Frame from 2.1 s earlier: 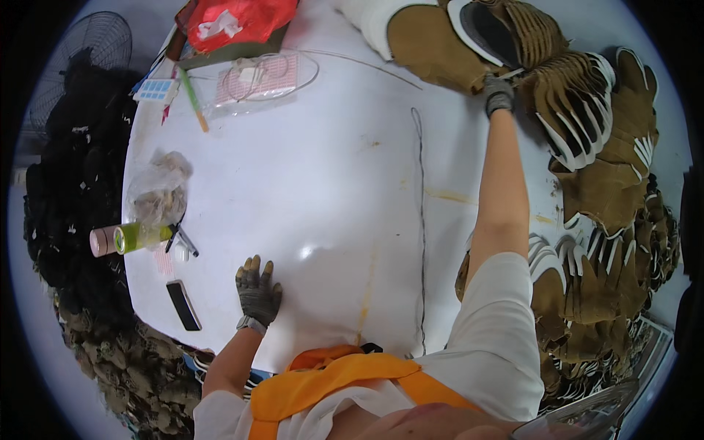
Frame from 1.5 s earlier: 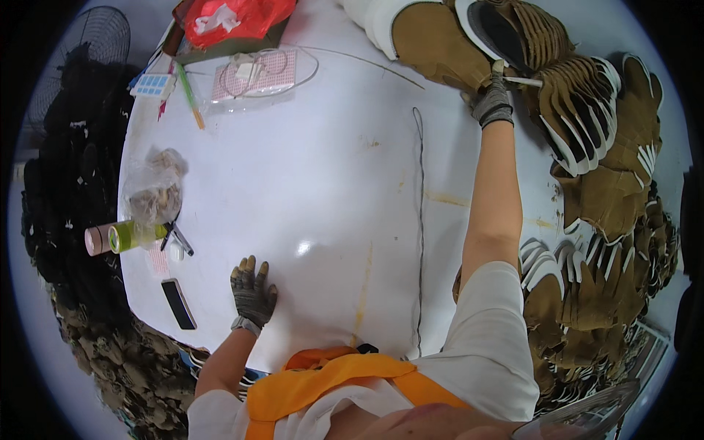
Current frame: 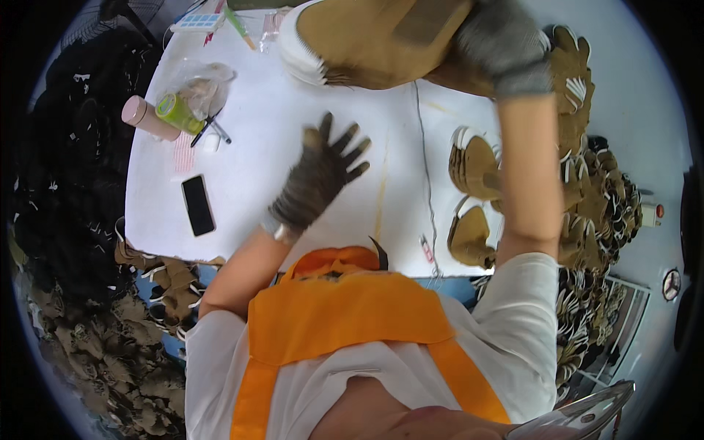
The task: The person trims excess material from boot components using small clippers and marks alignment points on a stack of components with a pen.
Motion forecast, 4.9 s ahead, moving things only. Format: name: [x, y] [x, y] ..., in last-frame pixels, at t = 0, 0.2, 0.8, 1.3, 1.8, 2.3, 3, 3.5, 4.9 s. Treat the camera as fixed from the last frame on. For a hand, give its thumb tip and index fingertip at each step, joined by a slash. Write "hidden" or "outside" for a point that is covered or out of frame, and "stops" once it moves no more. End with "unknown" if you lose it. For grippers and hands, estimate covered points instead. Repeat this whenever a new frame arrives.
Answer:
stack of brown boot uppers with white toes: [368, 38] [308, 126] [318, 126] [312, 139] stops
stack of brown boot uppers with white toes: [460, 73] [387, 129] [394, 161] stops
small pink thread clippers: [427, 250] [427, 250] [427, 250] [427, 250] [427, 250] [426, 243] [376, 234] [347, 215] [362, 221]
white fabric tie strip: hidden [362, 176] [372, 200] [353, 198] [346, 199] [354, 208] [366, 214] stops
left hand: [303, 127]/[338, 115] [285, 131]/[302, 146] [292, 145]/[289, 145] [342, 204]/[346, 186] [336, 199]/[338, 184] [332, 208]/[334, 191] [322, 204]/[338, 185] [331, 205]/[338, 188] [337, 212]/[339, 198]
right hand: outside [344, 176]/[352, 173] [367, 240]/[362, 225] [354, 208]/[358, 202] [340, 207]/[336, 212] [426, 249]/[430, 243] [374, 246]/[368, 239] [346, 216]/[336, 226] [362, 220]/[349, 228]

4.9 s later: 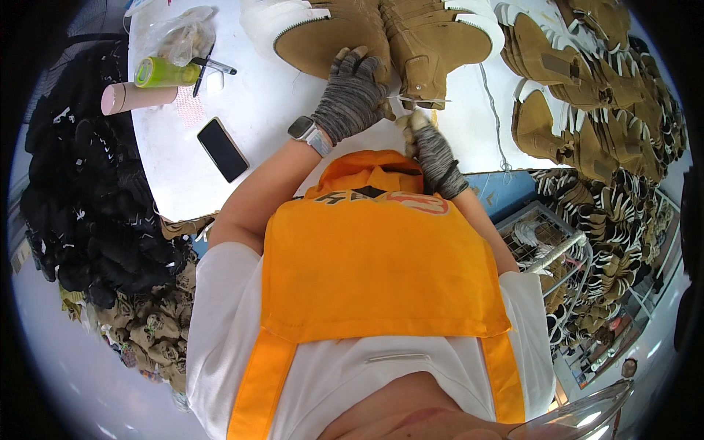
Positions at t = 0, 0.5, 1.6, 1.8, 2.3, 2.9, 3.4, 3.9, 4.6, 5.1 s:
small pink thread clippers: [416, 112] [396, 107] [397, 107] [397, 109] [397, 101] [392, 99] [387, 110] [438, 100] [518, 133] [519, 132]
white fabric tie strip: [420, 101] [420, 101] [420, 101] [420, 101] [420, 101] [420, 101] [420, 101] [420, 101] [468, 129] [455, 124]
left hand: [382, 107]/[381, 91] [383, 104]/[385, 79] [383, 101]/[388, 77] [383, 103]/[388, 76] [385, 105]/[388, 78] [384, 105]/[390, 78] [381, 108]/[387, 78] [389, 118]/[393, 85] [450, 143]/[457, 133] [413, 89]/[432, 93]
right hand: [416, 112]/[401, 123] [398, 104]/[393, 118] [397, 110]/[398, 123] [397, 114]/[393, 130] [397, 99]/[396, 114] [392, 97]/[391, 110] [387, 112]/[390, 128] [439, 106]/[444, 99] [488, 136]/[477, 130] [504, 116]/[484, 116]

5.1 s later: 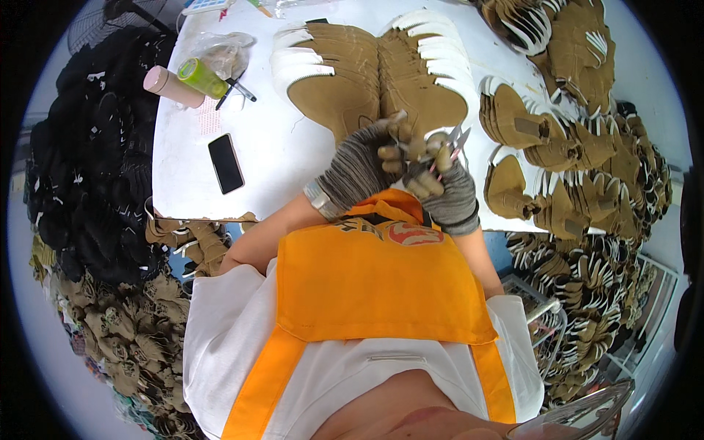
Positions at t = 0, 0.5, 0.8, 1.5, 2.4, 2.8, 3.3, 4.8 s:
small pink thread clippers: [454, 147] [458, 157] [495, 132] [443, 170] [458, 188] [459, 188] [447, 185] [451, 177]
white fabric tie strip: [414, 154] [413, 163] [419, 153] [387, 180] [395, 217] [394, 216] [391, 183] [391, 201]
left hand: [386, 127]/[399, 130] [401, 179]/[411, 168] [391, 177]/[402, 176] [363, 177]/[371, 175] [379, 215]/[374, 228] [378, 215]/[374, 226] [384, 194]/[376, 203] [375, 188]/[378, 199]
right hand: [454, 150]/[438, 149] [449, 164]/[443, 174] [489, 127]/[490, 140] [435, 166]/[437, 178] [448, 190]/[453, 205] [452, 189]/[455, 206] [422, 188]/[418, 173] [446, 180]/[443, 203]

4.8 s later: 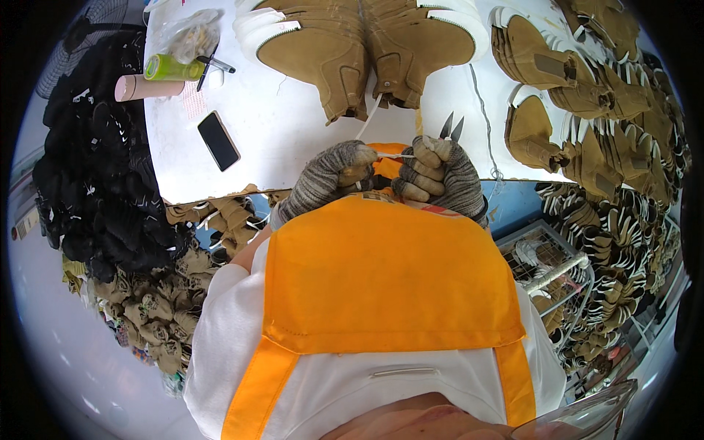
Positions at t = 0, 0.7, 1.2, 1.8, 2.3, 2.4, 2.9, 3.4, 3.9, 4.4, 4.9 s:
small pink thread clippers: [450, 132] [461, 114] [491, 161] [590, 203] [603, 243] [596, 251] [572, 191] [550, 155] [523, 119] [489, 83] [496, 97]
white fabric tie strip: [391, 156] [399, 137] [449, 129] [514, 143] [520, 150] [525, 150] [595, 93] [594, 108] hidden hidden hidden
left hand: [362, 150]/[369, 160] [386, 138]/[392, 148] [402, 166]/[423, 154] [512, 201]/[528, 196] [526, 157]/[518, 149] [520, 119]/[511, 118] [602, 89]/[620, 85] [489, 187]/[491, 183] [468, 188]/[475, 184] [410, 166]/[413, 157] [287, 83]/[284, 84]
right hand: [443, 136]/[442, 164] [442, 112]/[432, 117] [451, 147]/[442, 127] [568, 190]/[565, 171] [602, 234]/[599, 230] [599, 243]/[596, 241] [566, 180]/[564, 177] [558, 174]/[555, 172] [585, 194]/[577, 182] [490, 91]/[494, 85] [460, 73]/[459, 72]

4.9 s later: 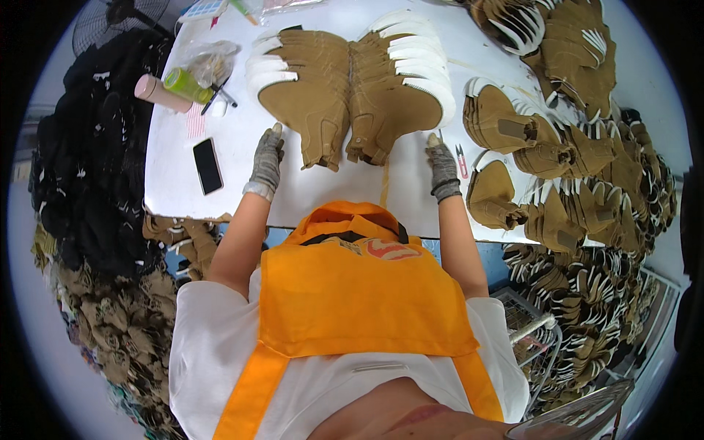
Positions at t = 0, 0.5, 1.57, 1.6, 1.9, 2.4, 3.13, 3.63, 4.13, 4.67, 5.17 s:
stack of brown boot uppers with white toes: [306, 92] [313, 81] [325, 72] [324, 73] [324, 71] [325, 68] [327, 65] [318, 73] stops
stack of brown boot uppers with white toes: [396, 90] [395, 79] [393, 73] [392, 71] stops
black and grey marker pen: [225, 96] [225, 96] [225, 96] [225, 96] [225, 96] [225, 96] [225, 96] [225, 96] [254, 108] [308, 136] [448, 102]
left hand: [277, 128]/[275, 129] [324, 87]/[271, 75] [344, 94]/[294, 61] [343, 94]/[294, 61] [347, 92]/[298, 60] [350, 92]/[300, 59] [350, 92]/[299, 61] [307, 101]/[284, 79] [230, 93]/[230, 96] [281, 150]/[278, 135] [286, 171]/[286, 195]
right hand: [428, 139]/[429, 139] [395, 104]/[421, 97] [404, 119]/[442, 109] [408, 122]/[442, 114] [393, 231]/[389, 228] [391, 233]/[389, 228] [395, 226]/[397, 217] [304, 160]/[301, 162] [273, 162]/[273, 161] [275, 111]/[284, 116] [447, 81]/[439, 88]

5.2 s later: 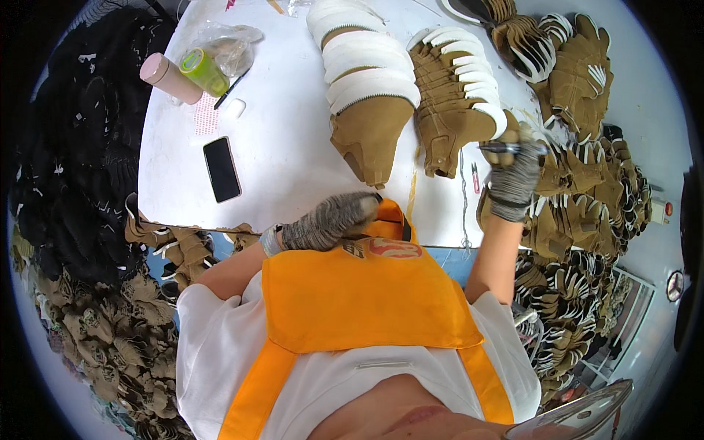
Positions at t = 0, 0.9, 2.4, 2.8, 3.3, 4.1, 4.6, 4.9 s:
stack of brown boot uppers with white toes: [368, 88] [365, 83] [369, 79] [382, 78] [378, 80] [377, 77] stops
black and grey marker pen: [510, 147] [407, 61] [432, 57] [409, 7] [405, 10] [402, 8] [407, 10] [402, 15]
left hand: [372, 197]/[362, 220] [391, 111]/[387, 101] [379, 41]/[368, 36] [406, 50]/[398, 29] [404, 54]/[397, 35] [408, 53]/[400, 37] [378, 21]/[369, 17] [367, 15]/[367, 19]
right hand: [519, 133]/[508, 135] [391, 53]/[400, 52] [433, 44]/[426, 50] outside [386, 2]/[396, 5] outside/[393, 2] outside/[396, 1] outside/[392, 3]

